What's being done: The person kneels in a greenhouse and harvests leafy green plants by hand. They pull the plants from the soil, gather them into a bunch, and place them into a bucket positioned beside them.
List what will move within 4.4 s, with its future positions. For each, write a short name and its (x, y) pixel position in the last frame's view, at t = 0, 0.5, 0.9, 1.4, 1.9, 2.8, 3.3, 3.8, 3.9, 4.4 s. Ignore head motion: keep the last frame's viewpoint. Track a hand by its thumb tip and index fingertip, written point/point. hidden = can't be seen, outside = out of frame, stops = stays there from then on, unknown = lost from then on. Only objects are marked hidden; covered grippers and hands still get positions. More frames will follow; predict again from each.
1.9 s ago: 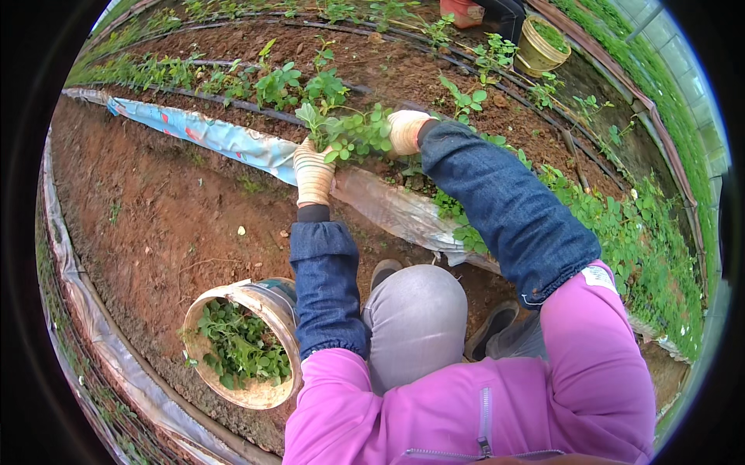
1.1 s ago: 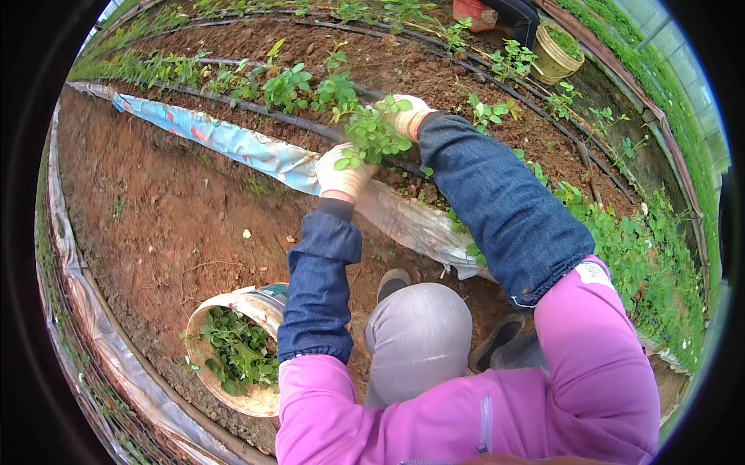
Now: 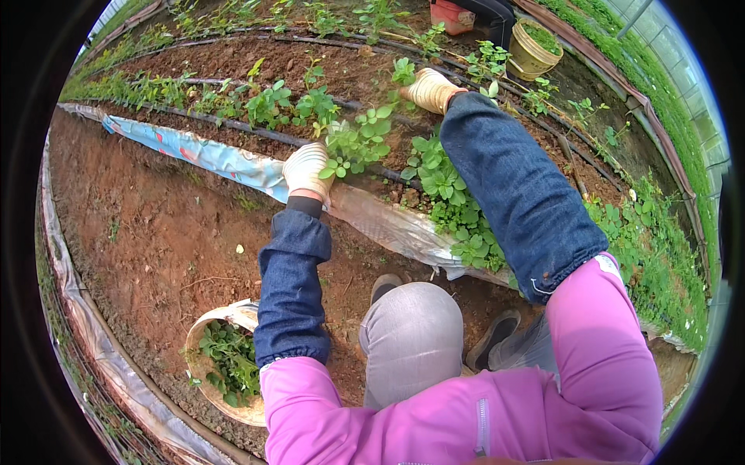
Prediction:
bunch of small leafy sprigs: (335, 142) (305, 141) (310, 143) (305, 143) (305, 147) (351, 142) (318, 149) (354, 80) (402, 79) (485, 171)
left hand: (330, 160)/(319, 159) (317, 153)/(313, 153) (321, 153)/(315, 152) (320, 152)/(315, 152) (317, 155)/(311, 156) (342, 167)/(332, 164) (321, 164)/(316, 159) (380, 85)/(366, 95) (439, 85)/(425, 95) (511, 154)/(519, 160)
right hand: (410, 98)/(417, 93) (364, 128)/(359, 127) (366, 134)/(362, 132) (394, 104)/(392, 103) (379, 113)/(376, 105) (413, 79)/(419, 70) (463, 85)/(462, 74) (526, 109)/(524, 100) (523, 112)/(519, 104) (548, 140)/(539, 134)

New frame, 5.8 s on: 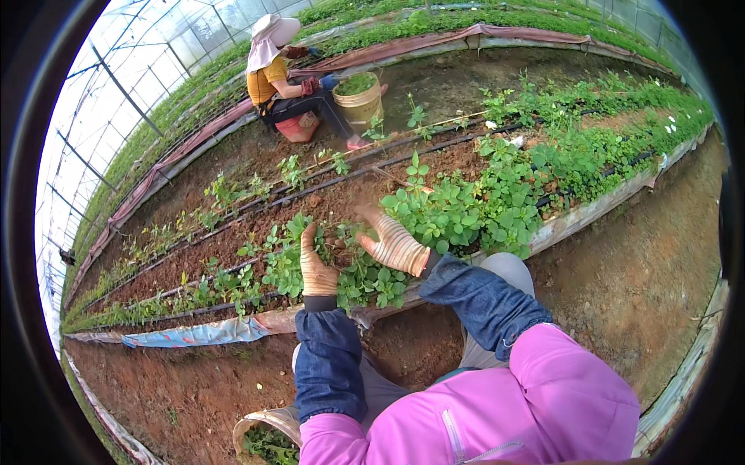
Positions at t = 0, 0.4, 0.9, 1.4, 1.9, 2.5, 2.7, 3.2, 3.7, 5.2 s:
bunch of small leafy sprigs: (317, 242) (316, 241) (322, 239) (326, 238) (321, 239) (328, 233) (331, 233) (326, 232) (327, 227) (198, 367)
left hand: (312, 222)/(322, 223) (307, 222)/(314, 226) (307, 223)/(315, 227) (315, 221)/(323, 229) (311, 221)/(321, 227) (319, 222)/(327, 226) (321, 221)/(330, 227) (323, 222)/(332, 227) (325, 219)/(336, 222) (204, 352)/(209, 348)
right hand: (355, 237)/(353, 207) (364, 239)/(358, 224) (366, 239)/(359, 229) (366, 237)/(359, 229) (366, 238)/(359, 230) (365, 237)/(361, 233) (363, 240)/(361, 235) (362, 247)/(361, 242) (364, 246)/(362, 242) (376, 246)/(370, 247)

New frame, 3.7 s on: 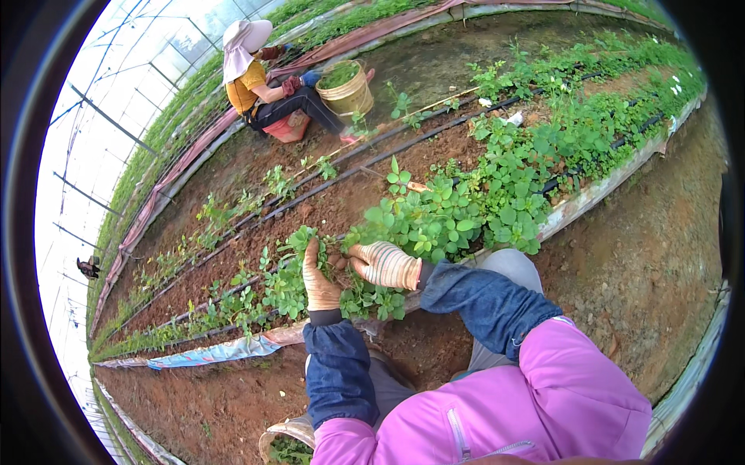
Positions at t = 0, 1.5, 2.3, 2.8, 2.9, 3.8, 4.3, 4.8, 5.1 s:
bunch of small leafy sprigs: (314, 249) (207, 405) (298, 456) hidden hidden hidden hidden hidden hidden
wooden-handled weeding knife: (396, 180) (396, 180) hidden hidden hidden (406, 151) (440, 141) (408, 153) (372, 255)
left hand: (312, 240)/(324, 241) (212, 388)/(217, 383) (260, 447)/(265, 448) (334, 307)/(333, 301) (368, 289)/(365, 283) (379, 324)/(375, 323) (360, 307)/(353, 306) (392, 293)/(370, 261) (384, 300)/(370, 275)
right hand: (356, 264)/(354, 259) (369, 263)/(363, 262) (390, 271)/(386, 270) (427, 220)/(411, 221) (448, 168)/(429, 165) (411, 161)/(416, 150) (453, 154)/(463, 144) (400, 168)/(407, 165) (388, 282)/(392, 288)

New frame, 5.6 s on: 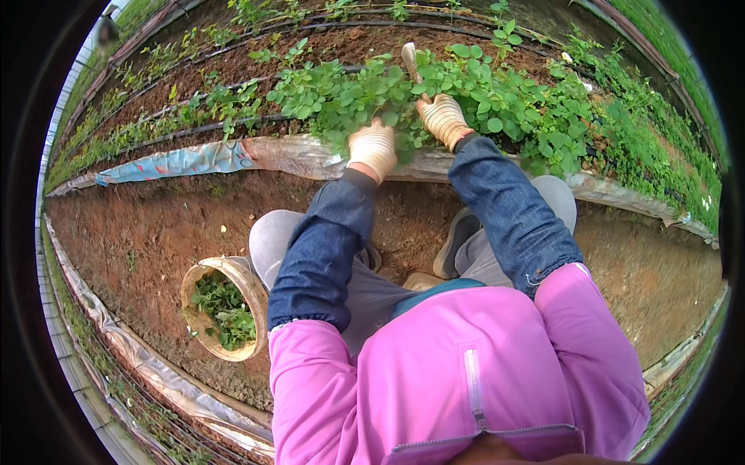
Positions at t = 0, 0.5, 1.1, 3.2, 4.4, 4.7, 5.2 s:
left hand: (389, 156)/(382, 135) (365, 143)/(350, 123) (362, 122)/(348, 115) (336, 93)/(334, 87) (323, 76)/(323, 77) (319, 68)/(322, 72) (317, 67)/(320, 72)
right hand: (418, 105)/(426, 106) (419, 114)/(421, 107) (369, 126)/(378, 114) (360, 113)/(360, 101) (352, 89)/(348, 88) (340, 101)/(345, 94) (362, 100)/(364, 92)

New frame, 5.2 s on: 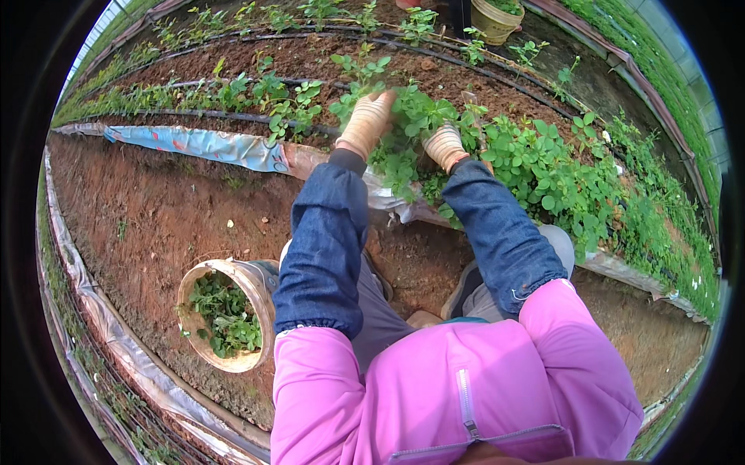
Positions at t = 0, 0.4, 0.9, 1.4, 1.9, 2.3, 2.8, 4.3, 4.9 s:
bunch of broad-leaved plants with roots: hidden hidden hidden (458, 123) (423, 134) (395, 144) (443, 125) (402, 117) (399, 106)
left hand: (393, 91)/(388, 94) (397, 90)/(390, 92) (398, 95)/(392, 97) (401, 95)/(393, 96) (397, 92)/(390, 94) (391, 91)/(388, 94) (387, 91)/(382, 93) (361, 101)/(341, 92) (348, 76)/(356, 77)
right hand: (418, 133)/(420, 125) (433, 166)/(428, 153) (426, 163)/(419, 149) (438, 145)/(428, 133) (394, 174)/(392, 153) (395, 157)/(387, 149) (428, 150)/(427, 144) (384, 141)/(378, 130) (369, 124)/(371, 110)

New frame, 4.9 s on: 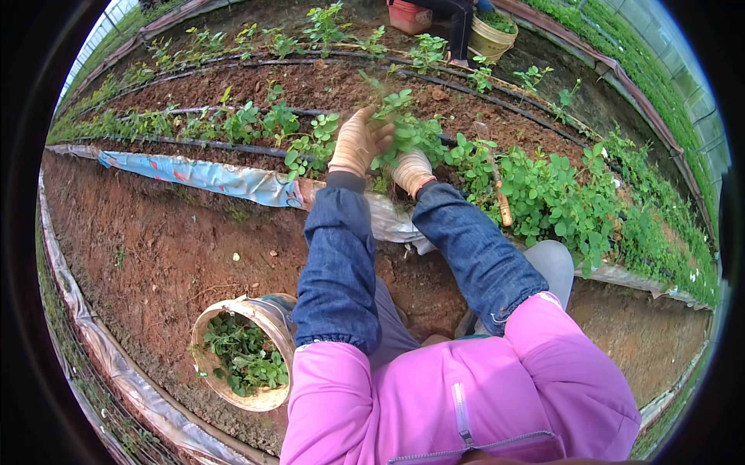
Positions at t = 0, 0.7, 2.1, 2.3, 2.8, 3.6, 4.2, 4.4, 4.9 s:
bunch of broad-leaved plants with roots: (412, 138) (408, 144) (411, 137) (416, 133) (426, 111) (468, 81) (385, 99) (378, 97) (351, 100)
left hand: (365, 109)/(370, 109) (357, 111)/(363, 113) (359, 112)/(362, 115) (357, 112)/(361, 115) (361, 111)/(364, 113) (488, 126)/(441, 83) (412, 123)/(409, 117) (402, 122)/(405, 130) (374, 119)/(363, 125)
right hand: (383, 157)/(384, 142) (391, 155)/(395, 144) (385, 146)/(387, 135) (403, 142)/(404, 129) (408, 129)/(407, 118) (464, 104)/(454, 82) (445, 79)/(437, 74) (452, 107)/(443, 103) (423, 143)/(405, 137)

